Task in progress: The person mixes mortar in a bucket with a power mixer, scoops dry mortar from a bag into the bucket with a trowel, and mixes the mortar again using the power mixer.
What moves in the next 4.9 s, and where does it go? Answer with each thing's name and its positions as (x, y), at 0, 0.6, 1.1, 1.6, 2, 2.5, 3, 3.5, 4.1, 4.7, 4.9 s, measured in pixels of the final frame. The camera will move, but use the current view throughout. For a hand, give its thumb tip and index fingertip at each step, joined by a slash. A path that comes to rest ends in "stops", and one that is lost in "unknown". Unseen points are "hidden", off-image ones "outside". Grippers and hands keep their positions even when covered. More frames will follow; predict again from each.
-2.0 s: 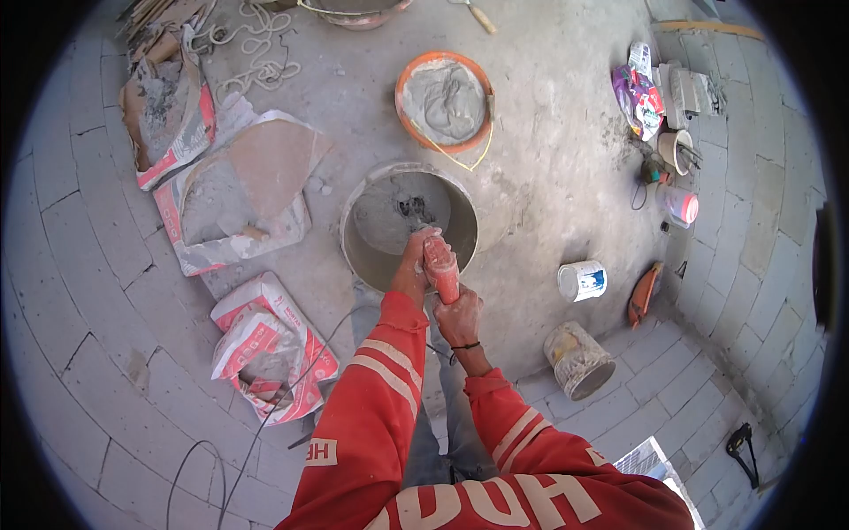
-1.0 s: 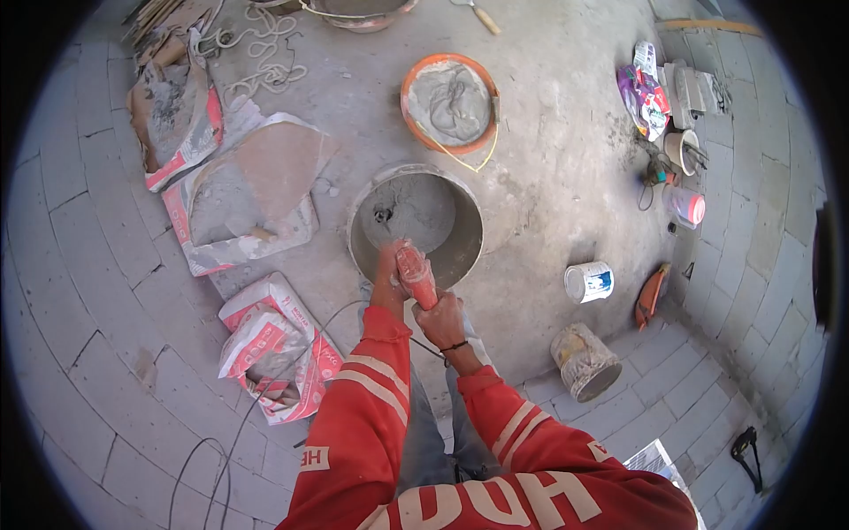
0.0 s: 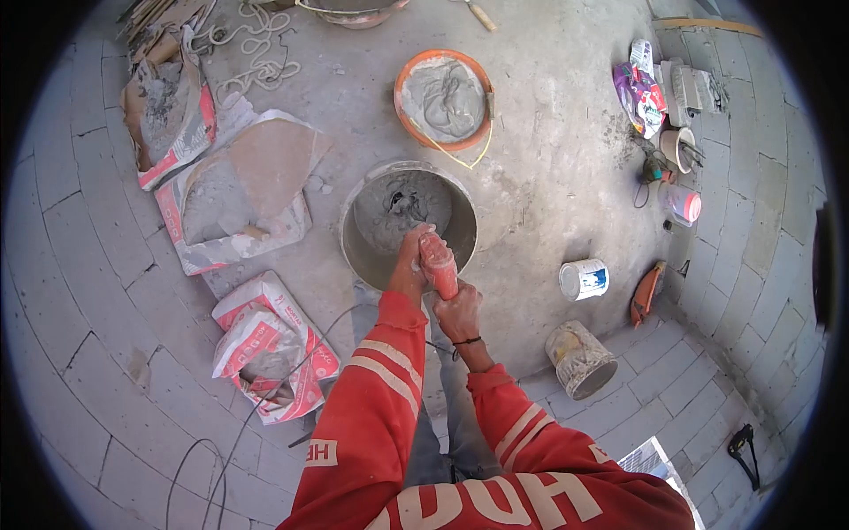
red electric power mixer: (436, 261) (440, 265) (435, 272) (427, 270) (426, 274) (426, 278) (443, 273) (439, 265) (434, 259) (420, 256) (410, 267)
left hand: (420, 226)/(432, 229) (425, 230)/(430, 241) (425, 234)/(428, 246) (418, 235)/(420, 245) (419, 240)/(419, 250) (418, 244)/(420, 255) (436, 238)/(438, 249) (424, 232)/(432, 240) (422, 223)/(431, 230) (398, 231)/(412, 227) (394, 233)/(405, 239)
right hand: (437, 293)/(441, 289) (440, 298)/(444, 293) (436, 304)/(439, 300) (427, 301)/(432, 298) (428, 307)/(431, 303) (428, 310)/(432, 305) (443, 304)/(447, 302) (440, 295)/(445, 294) (433, 291)/(438, 288) (421, 289)/(426, 285) (415, 300)/(420, 295)

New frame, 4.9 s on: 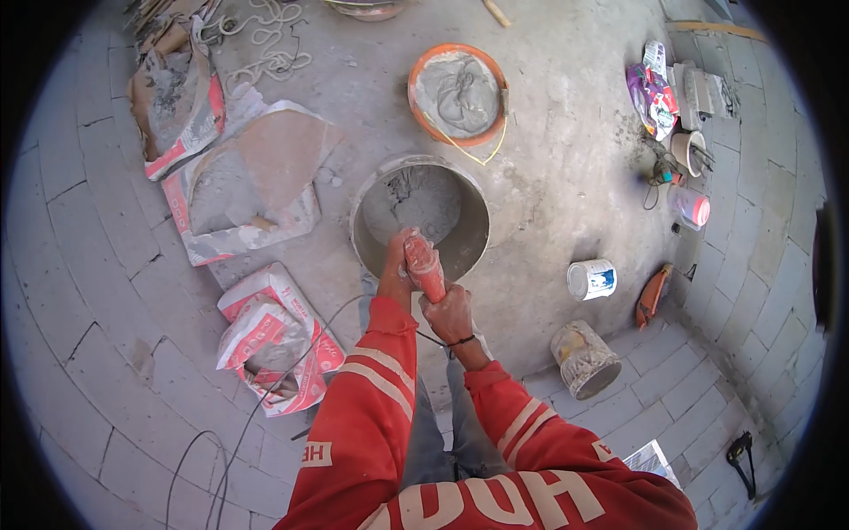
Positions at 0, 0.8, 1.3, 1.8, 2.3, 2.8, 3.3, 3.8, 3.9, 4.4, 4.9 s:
red electric power mixer: (422, 262) (442, 272) (449, 263) (450, 258) (445, 249) (421, 259) (452, 274) (447, 263) (449, 260) (463, 258) (449, 252)
left hand: (406, 228)/(416, 234) (433, 233)/(436, 242) (433, 230)/(442, 231) (433, 227)/(445, 229) (423, 217)/(440, 214) (404, 226)/(414, 232) (446, 238)/(447, 248) (427, 236)/(440, 234) (428, 233)/(443, 230) (445, 229)/(457, 229) (431, 218)/(443, 221)
right hand: (426, 296)/(431, 291) (444, 304)/(449, 300) (451, 294)/(454, 291) (453, 291)/(456, 286) (445, 283)/(450, 279) (424, 294)/(431, 290) (454, 307)/(457, 301) (448, 296)/(455, 295) (451, 293)/(458, 291) (464, 290)/(467, 287) (450, 285)/(455, 281)

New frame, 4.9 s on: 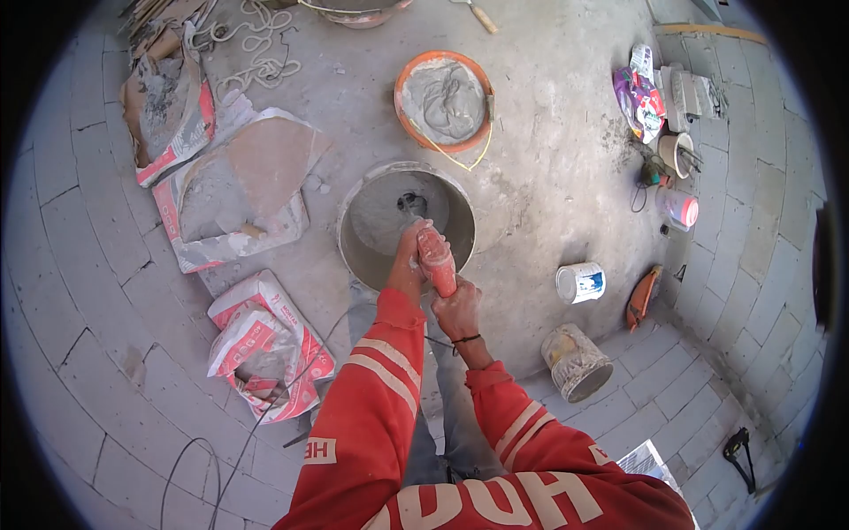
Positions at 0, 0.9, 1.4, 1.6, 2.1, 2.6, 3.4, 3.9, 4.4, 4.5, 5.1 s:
red electric power mixer: (435, 257) (406, 274) (425, 261) (416, 265) (419, 268) (433, 262) (425, 253) (420, 270) (444, 261) (447, 262) (424, 261)
left hand: (416, 223)/(429, 226) (394, 250)/(402, 248) (402, 235)/(419, 234) (393, 237)/(408, 241) (396, 239)/(410, 240) (410, 236)/(427, 233) (405, 230)/(420, 222) (411, 237)/(413, 248) (424, 233)/(436, 229) (425, 228)/(440, 225) (406, 242)/(416, 234)
right hand: (436, 290)/(441, 286) (415, 307)/(420, 304) (429, 295)/(434, 290) (421, 298)/(428, 295) (424, 300)/(431, 296) (436, 294)/(441, 291) (428, 287)/(435, 284) (427, 304)/(432, 300) (447, 293)/(450, 292) (449, 292)/(453, 291) (430, 293)/(436, 292)

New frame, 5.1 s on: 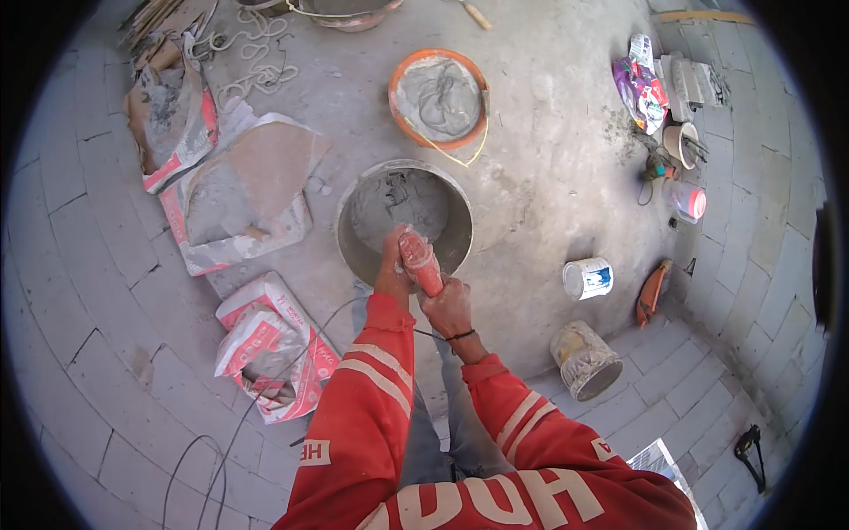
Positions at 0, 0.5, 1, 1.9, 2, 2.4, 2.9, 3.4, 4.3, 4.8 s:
red electric power mixer: (418, 257) (434, 258) (444, 269) (447, 261) (446, 255) (430, 248) (434, 274) (413, 267) (427, 260) (436, 265)
left hand: (398, 238)/(409, 230) (411, 229)/(424, 228) (425, 236)/(439, 235) (432, 228)/(445, 229) (427, 228)/(441, 225) (412, 229)/(418, 218) (416, 246)/(427, 247) (387, 240)/(404, 239) (400, 235)/(415, 230) (414, 236)/(427, 235)
right hand: (425, 289)/(432, 288) (438, 289)/(444, 287) (446, 297)/(451, 295) (447, 292)/(452, 288) (447, 288)/(452, 284) (431, 282)/(436, 278) (439, 305)/(445, 301) (420, 296)/(427, 294) (432, 293)/(438, 288) (441, 297)/(445, 293)

